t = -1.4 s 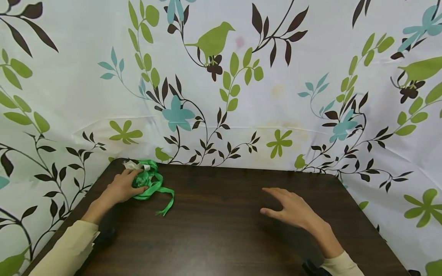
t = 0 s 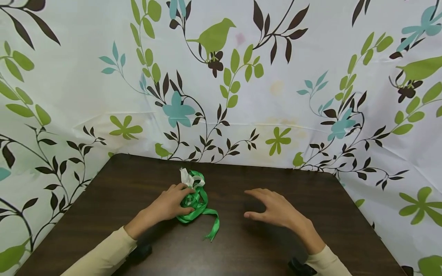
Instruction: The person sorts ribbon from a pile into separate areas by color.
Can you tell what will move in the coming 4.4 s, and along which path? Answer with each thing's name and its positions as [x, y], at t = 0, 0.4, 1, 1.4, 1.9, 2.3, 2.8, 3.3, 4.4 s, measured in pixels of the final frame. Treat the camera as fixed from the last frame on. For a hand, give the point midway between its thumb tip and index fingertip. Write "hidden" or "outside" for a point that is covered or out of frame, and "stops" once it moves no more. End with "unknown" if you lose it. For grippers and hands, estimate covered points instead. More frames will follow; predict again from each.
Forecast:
green satin ribbon: hidden hidden hidden hidden [211, 224] [217, 226] [218, 220] [220, 226] [216, 205]
green satin ribbon: [200, 211] [210, 219] [211, 228] [215, 233] [222, 237] stops
bunch of white ribbons: [190, 179] [200, 188] [205, 198] [202, 202] [202, 207] stops
left hand: [191, 203] [202, 212] [199, 214] [201, 228] [213, 230] [216, 235] [212, 226] [218, 225] [195, 210]
right hand: [243, 206] [230, 216] [213, 232] [218, 240] [221, 240] [222, 233] [224, 225] [225, 230] [249, 207]

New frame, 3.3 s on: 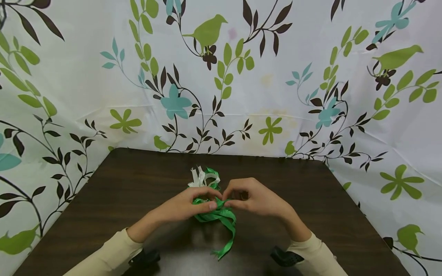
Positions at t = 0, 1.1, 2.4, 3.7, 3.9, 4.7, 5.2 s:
green satin ribbon: [218, 204] [214, 184] [223, 168] [225, 159] stops
left hand: [216, 204] [195, 190] [172, 169] [152, 157] [150, 158] [149, 153] [150, 155]
right hand: [222, 207] [244, 185] [285, 170] [307, 166] [307, 165] [297, 165] [291, 164]

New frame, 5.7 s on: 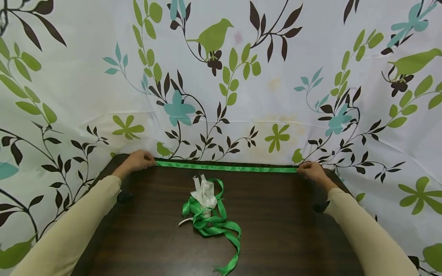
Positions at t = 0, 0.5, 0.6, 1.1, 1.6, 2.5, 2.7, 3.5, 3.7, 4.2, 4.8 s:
green satin ribbon: [196, 209] [196, 209] [196, 209] [196, 209] [196, 209] [196, 209] [196, 209] [215, 224] [215, 226] [218, 222] [219, 207]
left hand: [149, 164] [145, 161] [143, 161] [142, 159] [172, 177] [194, 202] [199, 206] [209, 224] [212, 225] [210, 224] [201, 212]
right hand: [299, 170] [304, 171] [306, 173] [302, 174] [278, 180] [224, 215] [218, 223] [217, 226] [217, 228] [222, 225] [236, 209]

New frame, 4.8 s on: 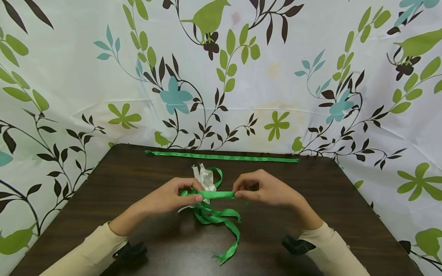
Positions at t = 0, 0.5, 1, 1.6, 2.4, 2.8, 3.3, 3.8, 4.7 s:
green satin ribbon: [215, 195] [214, 183] [213, 173] [213, 165] [215, 154] [219, 152] [219, 146] [218, 144] [218, 150]
left hand: [199, 201] [189, 190] [178, 180] [164, 171] [144, 167] [142, 163] [128, 151] [115, 143] [111, 143]
right hand: [234, 198] [246, 185] [260, 174] [276, 162] [300, 146] [311, 144] [322, 142] [329, 145] [328, 155]

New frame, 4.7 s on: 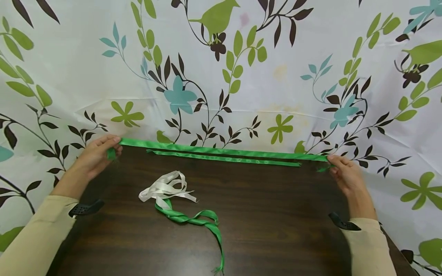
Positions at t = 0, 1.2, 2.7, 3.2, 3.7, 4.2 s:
green satin ribbon: [222, 152] [222, 160] [223, 164] [218, 165] stops
left hand: [113, 142] [120, 151] [120, 148] [120, 144] [142, 145] [173, 173]
right hand: [332, 160] [325, 167] [325, 164] [322, 152] [303, 151] [274, 166]

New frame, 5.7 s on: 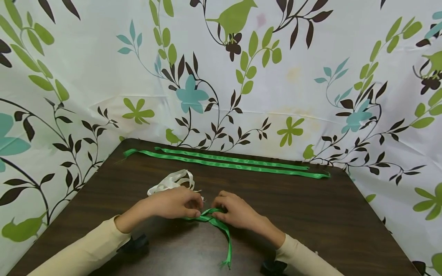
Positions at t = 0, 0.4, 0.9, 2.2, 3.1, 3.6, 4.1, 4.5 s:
green satin ribbon: [208, 217] [208, 219] [211, 209] [216, 190] [220, 176] [227, 169] [234, 163] [238, 162]
left hand: [198, 216] [200, 217] [206, 215] [205, 203] [197, 191] [195, 190] [190, 182] [187, 178]
right hand: [209, 217] [209, 218] [213, 213] [248, 182] [275, 167] [291, 156] [306, 149] [312, 146]

